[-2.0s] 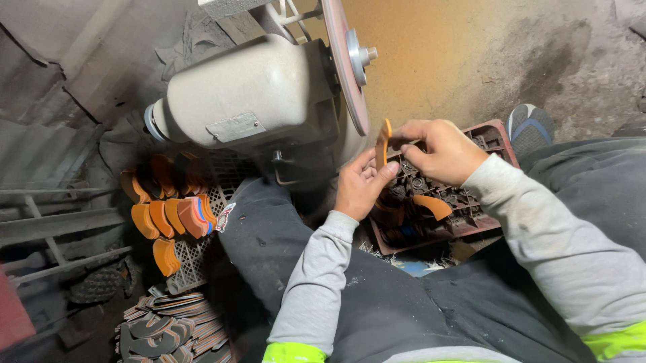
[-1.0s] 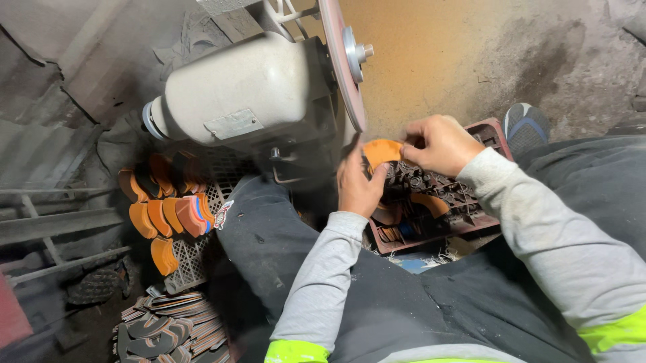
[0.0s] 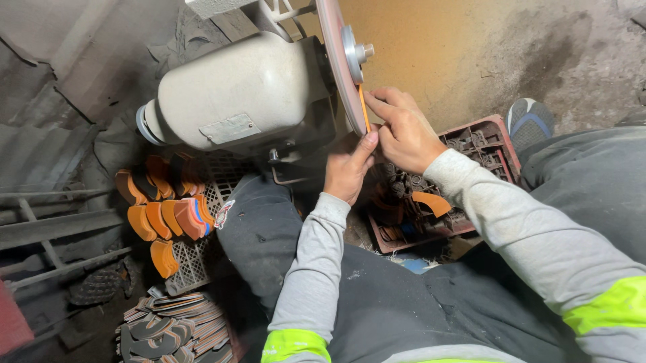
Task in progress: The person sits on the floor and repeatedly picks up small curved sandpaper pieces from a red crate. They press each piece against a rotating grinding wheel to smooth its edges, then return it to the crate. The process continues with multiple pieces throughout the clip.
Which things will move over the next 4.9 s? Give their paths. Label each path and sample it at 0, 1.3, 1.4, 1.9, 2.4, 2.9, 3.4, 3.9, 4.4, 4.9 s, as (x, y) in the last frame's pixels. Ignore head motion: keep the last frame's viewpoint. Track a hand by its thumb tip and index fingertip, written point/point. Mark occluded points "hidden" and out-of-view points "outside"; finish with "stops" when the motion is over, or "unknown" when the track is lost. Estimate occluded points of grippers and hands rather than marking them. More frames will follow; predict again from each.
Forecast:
curved orange sandpaper piece: (364, 109) (369, 121) (372, 137) (382, 144) (410, 181) (422, 201) (432, 199) stops
curved orange sandpaper piece: hidden hidden hidden hidden hidden hidden hidden (365, 175) (381, 125) (360, 112)
left hand: (373, 136)/(377, 130) (380, 156)/(383, 140) (387, 167)/(388, 154) (383, 174)/(378, 157) (364, 172)/(356, 159) (374, 183)/(365, 170) (375, 183)/(364, 170) (369, 185)/(360, 170) (387, 164)/(381, 140) (372, 142)/(370, 125)
right hand: (385, 125)/(367, 94) (391, 147)/(368, 112) (399, 157)/(371, 123) (417, 154)/(393, 128) (424, 179)/(420, 165) (440, 200)/(433, 190) (383, 222)/(373, 204) (373, 196)/(378, 180) (385, 151)/(383, 116) (377, 128)/(361, 99)

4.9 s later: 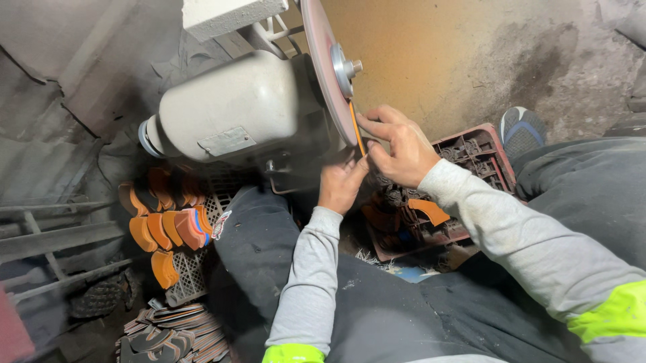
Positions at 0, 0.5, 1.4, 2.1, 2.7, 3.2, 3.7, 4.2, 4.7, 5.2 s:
curved orange sandpaper piece: (356, 128) (369, 144) (366, 137) (381, 164) (373, 139) (360, 124) (366, 136) (364, 149) (357, 124) (373, 151)
left hand: (369, 157)/(367, 140) (381, 174)/(374, 154) (380, 165)/(381, 153) (390, 190)/(382, 176) (379, 161)/(379, 147) (368, 152)/(374, 145) (375, 162)/(376, 152) (379, 170)/(380, 163) (365, 154)/(373, 141) (377, 174)/(374, 169)
right hand: (373, 143)/(358, 116) (388, 161)/(370, 128) (389, 155)/(367, 121) (390, 189)/(379, 164) (385, 138)/(373, 130) (385, 141)/(363, 115) (386, 153)/(364, 128) (386, 171)/(363, 141) (373, 149)/(356, 122) (398, 174)/(374, 157)

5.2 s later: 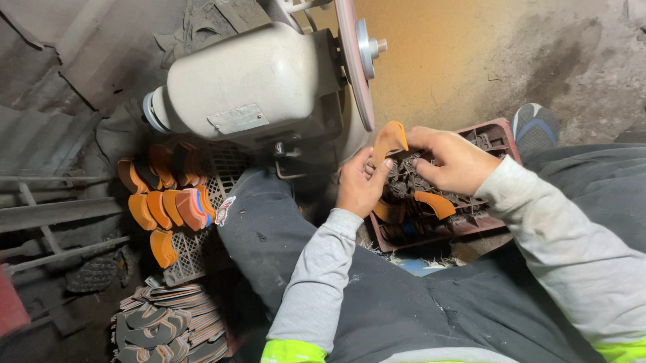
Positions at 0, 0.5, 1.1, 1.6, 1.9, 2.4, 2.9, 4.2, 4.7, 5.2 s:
curved orange sandpaper piece: (389, 139) (374, 111) (392, 144) (373, 108) (385, 138) (422, 177) (434, 197) (443, 203) stops
curved orange sandpaper piece: hidden hidden hidden hidden hidden hidden hidden (388, 150) (405, 136) (403, 162)
left hand: (389, 164)/(386, 158) (378, 144)/(388, 132) (380, 161)/(367, 144) (375, 140)/(385, 131) (384, 158)/(379, 148) (386, 178)/(373, 153) (388, 187)/(377, 165) (390, 184)/(370, 154) (407, 179)/(391, 149) (398, 169)/(405, 172)
right hand: (416, 165)/(392, 146) (390, 143)/(374, 110) (421, 148)/(402, 137) (394, 126)/(369, 89) (406, 147)/(387, 132) (436, 182)/(442, 175) (446, 208)/(445, 191) (388, 170)/(392, 146) (411, 158)/(408, 136) (417, 166)/(399, 147)

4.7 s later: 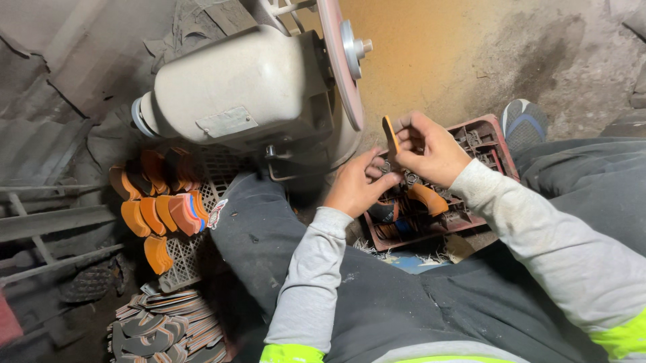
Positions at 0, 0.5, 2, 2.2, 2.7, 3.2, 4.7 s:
curved orange sandpaper piece: (391, 137) (389, 163) (365, 131) (376, 135) (361, 117) (374, 125) (362, 111)
left hand: (395, 180)/(379, 150) (385, 170)/(393, 172) (377, 161)/(378, 143) (383, 166)/(384, 150) (370, 149)/(376, 141) (384, 157)/(386, 145) (373, 143)/(374, 126)
right hand: (397, 159)/(393, 137) (403, 167)/(384, 148) (386, 156)/(363, 116) (399, 162)/(375, 120) (367, 150)/(357, 104) (393, 151)/(375, 110) (389, 127)/(366, 104)

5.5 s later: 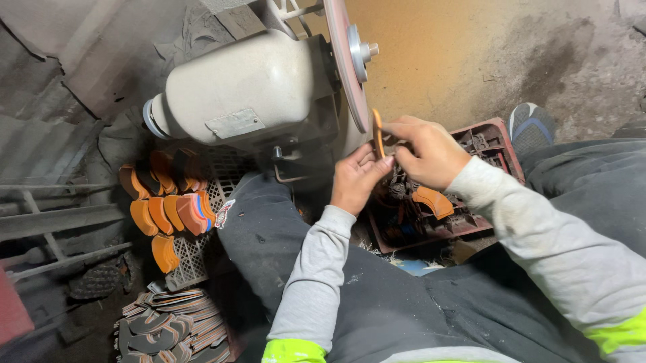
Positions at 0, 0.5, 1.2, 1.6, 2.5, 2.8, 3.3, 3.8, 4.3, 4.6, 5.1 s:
curved orange sandpaper piece: (378, 134) (371, 142) (367, 125) (383, 147) (391, 161) (394, 133) (369, 119) (382, 150) (406, 172) (391, 175) (395, 146)
left hand: (388, 160)/(387, 140) (386, 166)/(385, 147) (374, 155)/(378, 135) (384, 171)/(368, 144) (383, 177)/(376, 146) (403, 176)/(382, 146) (380, 150)/(381, 131) (378, 179)/(372, 157) (368, 172)/(362, 157) (391, 184)/(381, 172) (384, 169)/(378, 146)
right hand: (400, 149)/(380, 129) (393, 160)/(373, 136) (382, 152)/(366, 122) (414, 154)/(395, 148) (407, 150)/(396, 141) (401, 147)/(409, 136) (386, 134)/(372, 107) (408, 165)/(388, 137) (412, 176)/(413, 166) (412, 178)/(394, 166) (410, 141)/(404, 135)

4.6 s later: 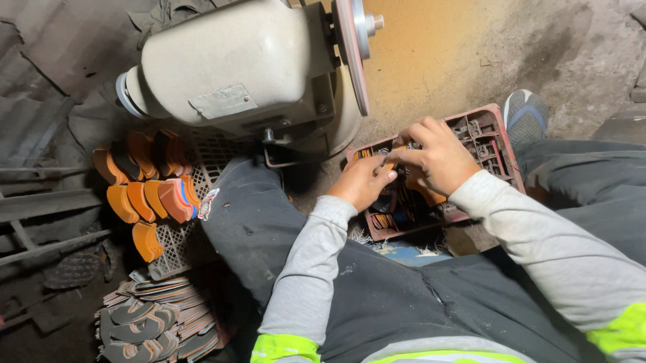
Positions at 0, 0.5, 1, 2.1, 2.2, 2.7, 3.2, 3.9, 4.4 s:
curved orange sandpaper piece: (392, 164) (400, 134) (373, 103) (423, 183) (424, 183) hidden hidden hidden hidden
stack of curved orange sandpaper pieces: hidden hidden hidden (421, 191) (421, 191) (413, 183) (416, 179) (394, 192) (384, 189)
left hand: (391, 173)/(381, 161) (387, 158)/(382, 134) (382, 133)/(382, 119) (387, 170)/(376, 148) (387, 176)/(375, 154) (389, 177)/(377, 158) (392, 178)/(380, 162) (377, 159)/(396, 159) (371, 158)/(387, 155)
right hand: (414, 168)/(396, 155) (416, 129)/(409, 123) (399, 120)/(376, 87) (434, 176)/(430, 163) (435, 179)/(431, 170) (421, 199)/(424, 169) (430, 187)/(423, 173) (386, 186)/(401, 160) (381, 204)/(372, 193)

